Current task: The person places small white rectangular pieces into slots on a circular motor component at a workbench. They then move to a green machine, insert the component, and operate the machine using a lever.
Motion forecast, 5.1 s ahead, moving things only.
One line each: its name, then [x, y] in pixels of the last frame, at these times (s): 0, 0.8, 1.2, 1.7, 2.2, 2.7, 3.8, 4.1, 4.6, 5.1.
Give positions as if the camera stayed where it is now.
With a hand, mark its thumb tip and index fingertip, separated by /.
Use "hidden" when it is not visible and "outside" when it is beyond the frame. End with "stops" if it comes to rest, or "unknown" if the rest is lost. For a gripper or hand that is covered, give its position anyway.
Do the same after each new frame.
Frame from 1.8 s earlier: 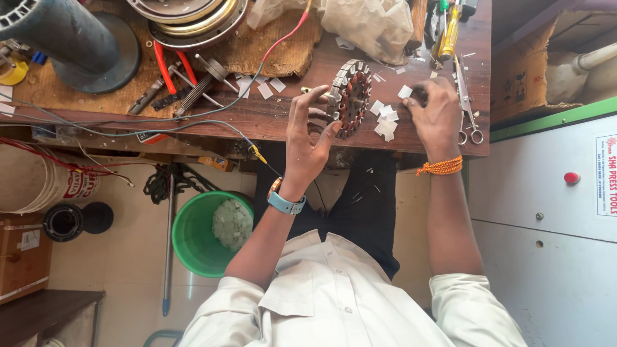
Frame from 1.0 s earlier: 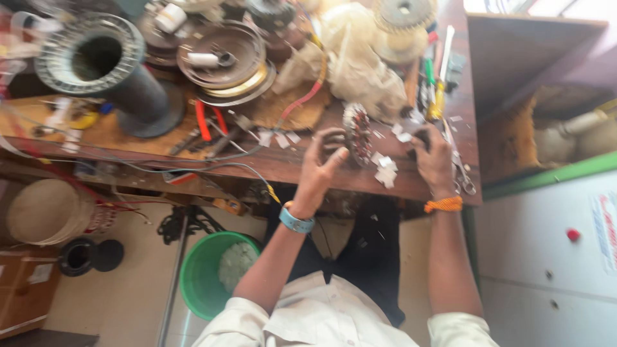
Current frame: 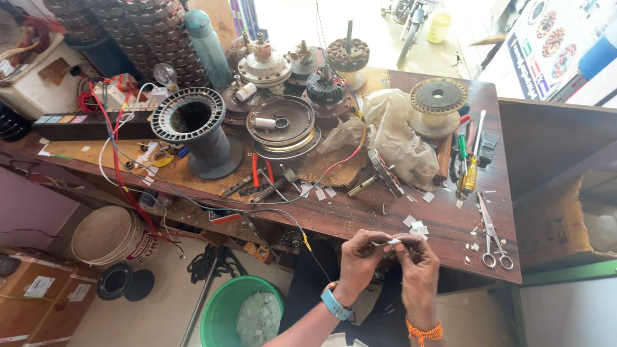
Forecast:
circular motor stator with shaft: [385, 173] [385, 173] [385, 173] [387, 176] [386, 195] [388, 195] [392, 193] [394, 200] [399, 196] [398, 197]
small white rectangular piece: [393, 241] [383, 281] [399, 276] [418, 270] [400, 213] hidden hidden hidden hidden hidden
left hand: [392, 248]/[390, 238] [388, 298]/[377, 282] [394, 278]/[379, 277] [401, 179]/[367, 145] [389, 204]/[373, 176] [394, 214]/[384, 174] [399, 211]/[386, 174] [400, 208]/[383, 191] [400, 186]/[386, 182] [397, 193]/[386, 186]
right hand: [396, 244]/[395, 240] [389, 283]/[391, 282] [390, 285]/[392, 281] [421, 277]/[422, 280] [405, 214]/[408, 215] [392, 193]/[395, 189] [392, 191]/[397, 187] [425, 204]/[430, 201] [412, 227]/[419, 214] [428, 205]/[430, 203]

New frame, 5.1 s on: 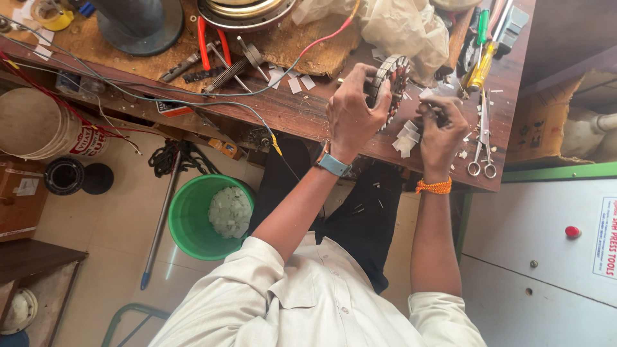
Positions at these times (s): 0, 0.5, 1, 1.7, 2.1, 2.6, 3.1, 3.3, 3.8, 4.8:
small white rectangular piece: hidden hidden [455, 109] [362, 170] [386, 139] hidden hidden hidden hidden hidden
left hand: [389, 83]/[376, 74] [390, 77]/[378, 77] [375, 91]/[364, 59] [361, 173]/[351, 173] [361, 140]/[368, 131] [375, 105]/[377, 71] [389, 92]/[377, 71] [387, 83]/[378, 74] [389, 79]/[379, 67] [383, 102]/[375, 71]
right hand: [420, 102]/[423, 98] [427, 102]/[434, 98] [458, 105]/[461, 104] [360, 177]/[369, 165] [388, 143]/[392, 143] [381, 86]/[385, 85] [402, 95]/[400, 90] [424, 123]/[421, 121] [410, 122]/[418, 116] [420, 185]/[431, 154]

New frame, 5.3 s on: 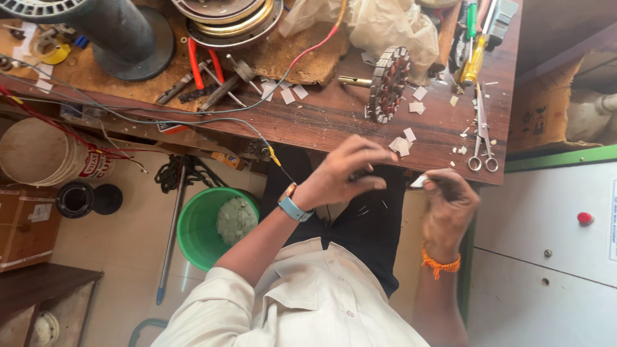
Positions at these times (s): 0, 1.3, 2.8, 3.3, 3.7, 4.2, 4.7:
small white rectangular piece: hidden hidden hidden [433, 102] [473, 130] [473, 148] [427, 155]
left hand: [383, 188]/[391, 158] [384, 106]/[373, 64] [380, 84]/[369, 69] [379, 84]/[365, 71] [374, 80]/[359, 91] [374, 80]/[366, 71] [385, 126]/[379, 90]
right hand: [424, 180]/[428, 173] [388, 76]/[390, 76] [422, 110]/[422, 98] [433, 99]/[432, 92] [482, 123]/[482, 123] [478, 149]/[481, 131] [432, 154]/[436, 145]

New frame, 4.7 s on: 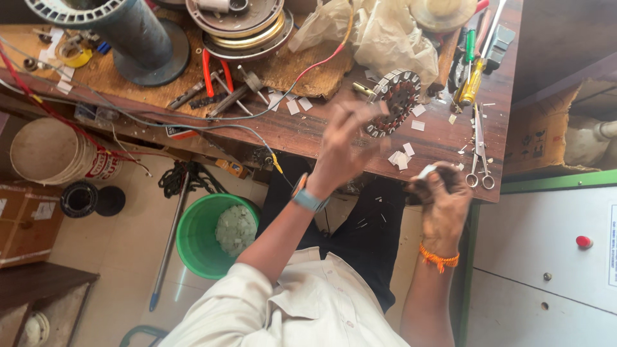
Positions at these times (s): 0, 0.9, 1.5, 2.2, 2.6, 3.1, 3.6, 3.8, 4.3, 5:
circular motor stator with shaft: [393, 102] [393, 102] [393, 102] [389, 102] [391, 103] [392, 102] [391, 105] [395, 94] [391, 87] [439, 178]
small white rectangular piece: [426, 172] [364, 192] [388, 143] hidden hidden hidden hidden hidden hidden hidden
left hand: [386, 142]/[381, 107] [371, 200]/[358, 196] [370, 137]/[357, 124] [381, 115]/[384, 83] [385, 116]/[386, 82] [385, 121]/[385, 81] [385, 121]/[385, 79] [404, 102]/[387, 71] [370, 74]/[370, 56] [383, 176]/[389, 149]
right hand: [431, 171]/[436, 162] [365, 203]/[369, 195] [393, 149]/[396, 149] [395, 94]/[400, 92] [399, 97]/[399, 87] [398, 96]/[402, 90] [422, 121]/[416, 103] [461, 185]/[459, 174] [509, 295]/[510, 281] [439, 186]/[457, 180]

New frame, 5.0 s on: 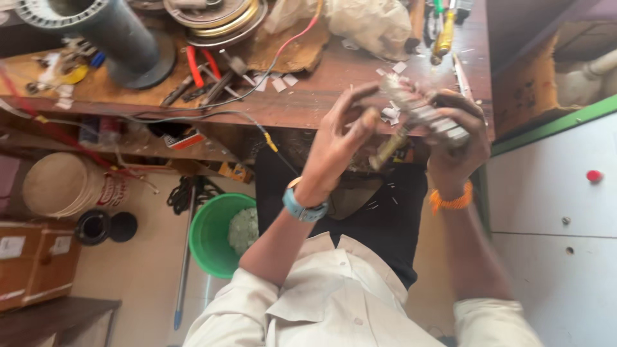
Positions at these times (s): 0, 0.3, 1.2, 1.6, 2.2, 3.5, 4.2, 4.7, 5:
circular motor stator with shaft: [424, 110] [415, 124] outside outside outside outside outside stops
left hand: [370, 119]/[373, 97] [376, 136]/[381, 98] outside outside unknown
right hand: [428, 123]/[444, 112] [424, 153]/[418, 127] outside outside outside outside outside outside outside

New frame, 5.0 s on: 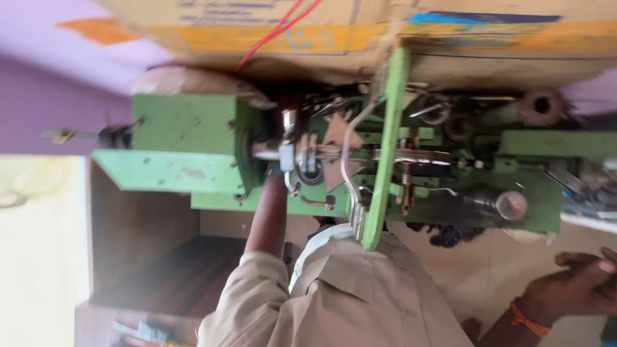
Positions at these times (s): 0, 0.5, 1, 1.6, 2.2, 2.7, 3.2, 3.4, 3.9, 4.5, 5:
metal winding fixture with angled plates: hidden hidden [290, 186] [349, 232] outside hidden hidden hidden [605, 235] [549, 219] [343, 72]
metal winding fixture with angled plates: [336, 152] [336, 152] [336, 152] [336, 152] [336, 152] [345, 116] [331, 107] [327, 113] hidden hidden hidden
left hand: [306, 129]/[296, 115] [287, 127]/[284, 124] [289, 198]/[292, 188] [353, 274]/[320, 240] [316, 151]/[310, 130] [340, 111]/[344, 94] [350, 92]/[339, 72] [340, 103]/[337, 82] [310, 89]/[308, 74] [323, 103]/[315, 96] [337, 108]/[330, 93]
right hand: [599, 264]/[586, 259] outside/[610, 209] [534, 162]/[524, 161] [394, 258]/[341, 188] outside unknown

